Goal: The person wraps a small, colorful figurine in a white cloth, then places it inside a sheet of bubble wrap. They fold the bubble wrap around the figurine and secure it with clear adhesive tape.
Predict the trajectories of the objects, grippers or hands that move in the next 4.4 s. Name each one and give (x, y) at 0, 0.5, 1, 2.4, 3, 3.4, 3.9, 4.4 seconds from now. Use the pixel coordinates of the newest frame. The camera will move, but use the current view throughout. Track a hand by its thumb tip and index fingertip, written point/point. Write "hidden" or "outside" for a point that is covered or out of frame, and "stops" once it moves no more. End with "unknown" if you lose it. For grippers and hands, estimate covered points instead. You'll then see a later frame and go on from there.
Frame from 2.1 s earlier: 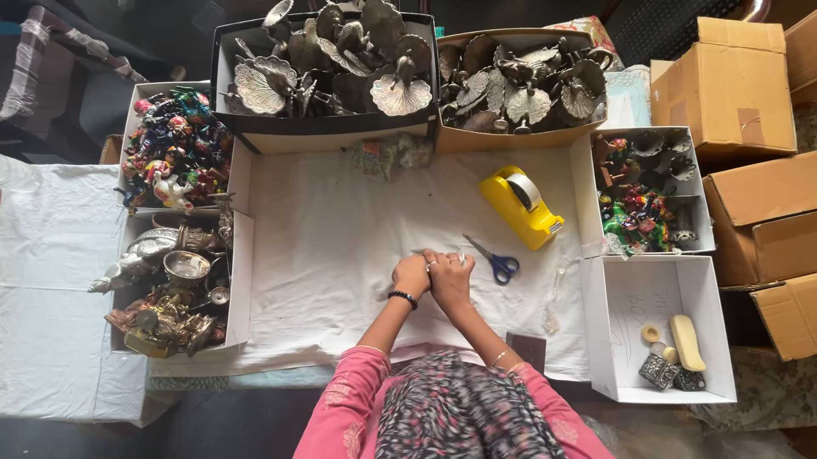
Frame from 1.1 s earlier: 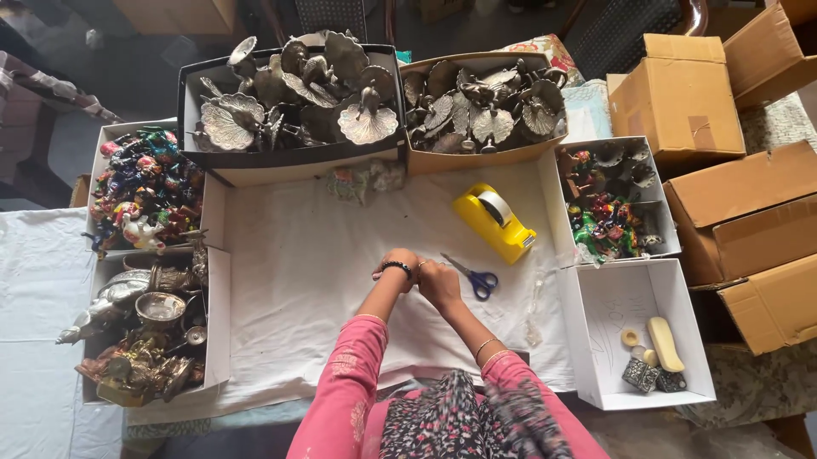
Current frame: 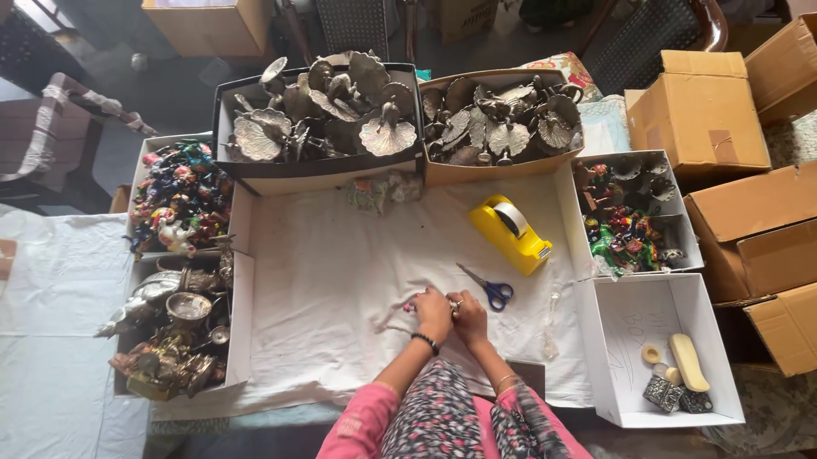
small red and blue elephant figurine: (431, 303) (438, 302) (432, 310) (427, 321) (429, 303) (428, 304) (424, 310) (427, 310)
small white cloth: (453, 306) (482, 285) (448, 306) (424, 312) (422, 313) (419, 319) (438, 306) (449, 309)
left hand: (442, 315)/(435, 303) (431, 314)/(437, 300) (424, 317)/(426, 308) (415, 324)/(417, 306) (409, 323)/(410, 310) stops
right hand: (451, 306)/(449, 296) (468, 291)/(486, 266) (449, 308)/(447, 301) (431, 309)/(427, 296) (421, 319)/(420, 311) (420, 326)/(414, 318) (439, 306)/(435, 300) (455, 308)/(445, 302)

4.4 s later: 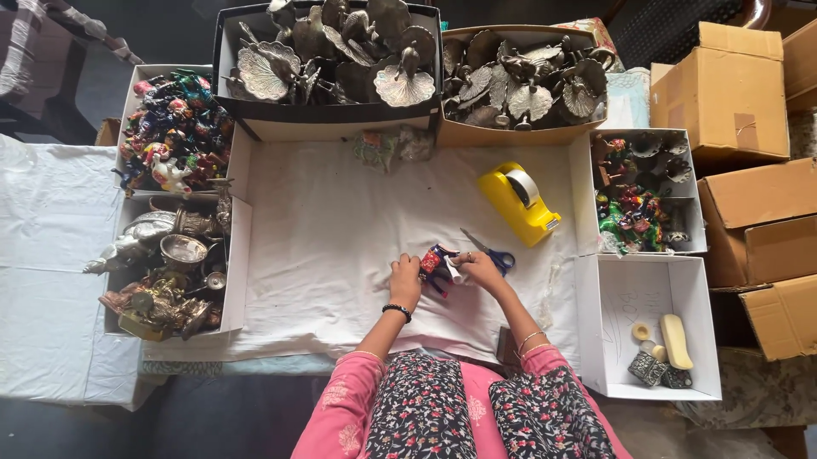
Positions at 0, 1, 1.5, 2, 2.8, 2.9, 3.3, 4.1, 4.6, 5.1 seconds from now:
small red and blue elephant figurine: (434, 266) (434, 259) (439, 261) (439, 260) (437, 258) (438, 258) (442, 255) (406, 271) (410, 264) (407, 262)
small white cloth: (456, 268) (434, 277) (439, 281) (443, 273) (451, 271) (453, 272) (489, 263) (417, 259) (426, 240) (418, 235)
left hand: (416, 277)/(418, 265) (416, 276)/(417, 262) (418, 278)/(419, 261) (422, 277)/(421, 259) (427, 279)/(421, 264) (427, 277)/(421, 262) (442, 266)/(446, 271) (405, 281)/(414, 283) (408, 275)/(416, 281) (406, 273)/(417, 278)
right hand: (462, 267)/(451, 261) (437, 287)/(441, 265) (424, 299)/(444, 274) (434, 280)/(433, 282) (439, 279)/(449, 281) (456, 273)/(458, 282) (488, 265)/(487, 262) (422, 270)/(420, 266) (428, 244)/(428, 244) (428, 243)/(426, 243)

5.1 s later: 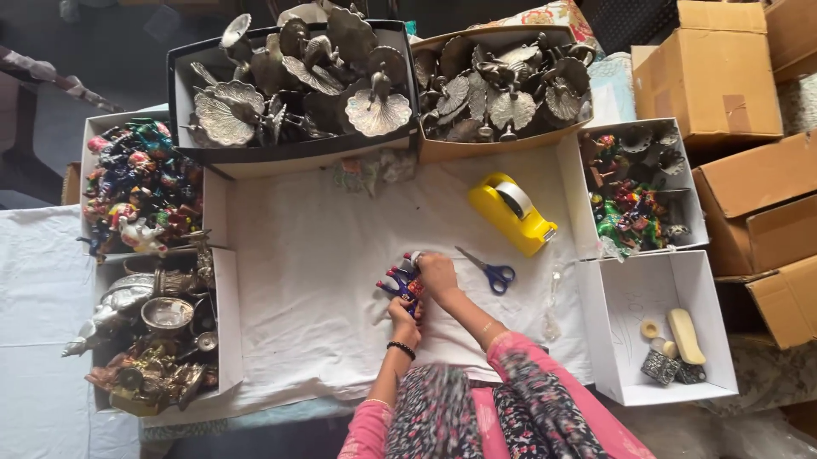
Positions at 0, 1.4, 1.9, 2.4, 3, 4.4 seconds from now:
small red and blue elephant figurine: (405, 287) (400, 280) (431, 272) (418, 276) (432, 291) (432, 284)
small white cloth: (414, 260) (428, 281) (427, 279) (421, 272) (469, 284) (472, 259)
left hand: (406, 298)/(417, 302) (402, 292)/(412, 297) (416, 284)/(414, 288) (412, 291)/(417, 293) (412, 305)/(413, 290) (415, 298)/(418, 285)
right hand: (424, 267)/(423, 267) (438, 290)/(432, 290) (444, 309)/(424, 282) (423, 281)/(418, 268) (472, 286)/(469, 273) (500, 249)/(471, 243)

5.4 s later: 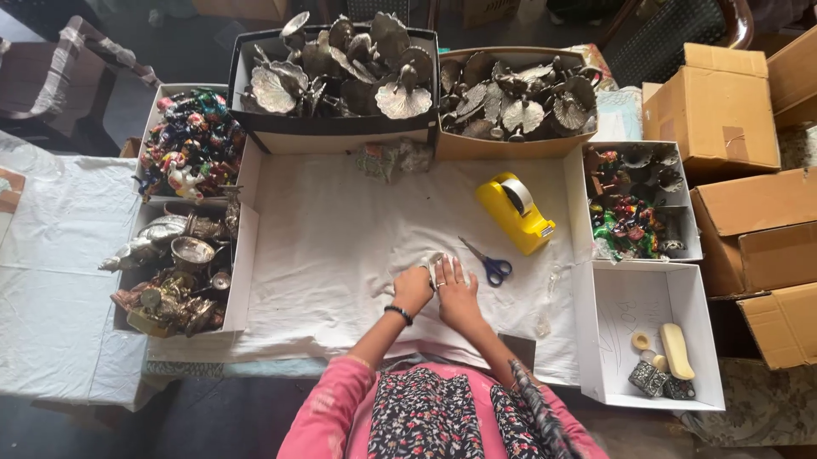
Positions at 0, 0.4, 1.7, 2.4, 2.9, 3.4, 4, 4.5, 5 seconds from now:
small red and blue elephant figurine: (434, 279) (433, 271) (433, 269) (436, 270) (438, 270) (434, 268) (434, 261) (439, 271) (441, 269)
small white cloth: (440, 265) (434, 267) (450, 249) (453, 258) (443, 256) (449, 255) (445, 250) (440, 264) (441, 266)
left hand: (426, 280)/(424, 278) (428, 276)/(425, 276) (434, 281)/(422, 272) (450, 271)/(423, 286) (448, 273)/(430, 276) (446, 273)/(427, 278) (449, 269)/(430, 275) (433, 275)/(431, 279) (434, 280)/(430, 279)
right hand: (451, 296)/(438, 260) (434, 272)/(433, 262) (453, 251)/(454, 246) (455, 265)/(462, 261) (438, 254)/(427, 244) (424, 231)/(427, 225) (450, 249)/(435, 224) (440, 273)/(434, 262) (442, 289)/(437, 279)

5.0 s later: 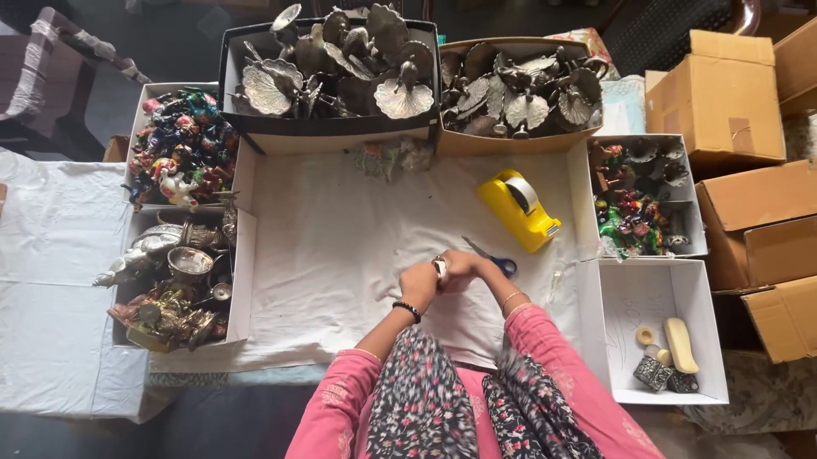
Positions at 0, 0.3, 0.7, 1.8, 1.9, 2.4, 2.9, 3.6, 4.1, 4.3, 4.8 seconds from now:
small red and blue elephant figurine: (440, 272) (443, 276) (454, 260) (425, 264) stops
small white cloth: (440, 268) (454, 272) (472, 267) (444, 299) (442, 296) (430, 249) (430, 245) (434, 231) (432, 233) (423, 232) (413, 244)
left hand: (433, 281)/(429, 280) (433, 279)/(428, 278) (441, 272)/(436, 272) (432, 292)/(438, 289) (428, 290)/(433, 283) (408, 258)/(413, 249) (406, 262)/(417, 246) (431, 232)/(429, 223) (432, 238)/(429, 229) (407, 232)/(401, 223) (410, 253)/(411, 243)
right hand: (442, 291)/(436, 280) (443, 287)/(445, 260) (466, 272)/(472, 246) (460, 294)/(456, 282) (457, 299)/(455, 287) (445, 269)/(443, 265) (448, 266)/(441, 259) (446, 233)/(449, 232) (442, 241)/(448, 240) (442, 244)/(447, 238) (429, 261)/(422, 243)

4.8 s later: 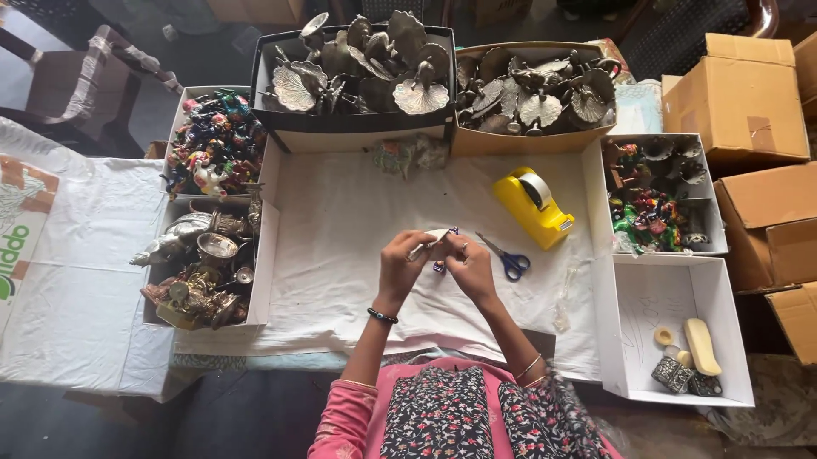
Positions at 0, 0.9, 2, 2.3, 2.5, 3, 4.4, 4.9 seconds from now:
small red and blue elephant figurine: (443, 255) (443, 255) (443, 255) (443, 255) (443, 255) (444, 239) (423, 261) (423, 271)
small white cloth: (433, 240) (454, 240) (449, 242) (437, 237) (438, 234) (447, 238) (436, 245) (428, 251)
left hand: (430, 247)/(431, 237) (437, 241)/(445, 236) (438, 241)/(426, 229) (438, 242)/(425, 226) (433, 239)/(423, 229) (437, 245)/(443, 226) (449, 254)/(427, 248) (420, 255)/(423, 249)
right hand: (448, 257)/(442, 240) (467, 247)/(465, 247) (489, 256)/(474, 252) (459, 214)/(459, 209) (453, 224)/(453, 220) (466, 229)/(459, 224) (444, 266)/(439, 257) (454, 269)/(443, 271)

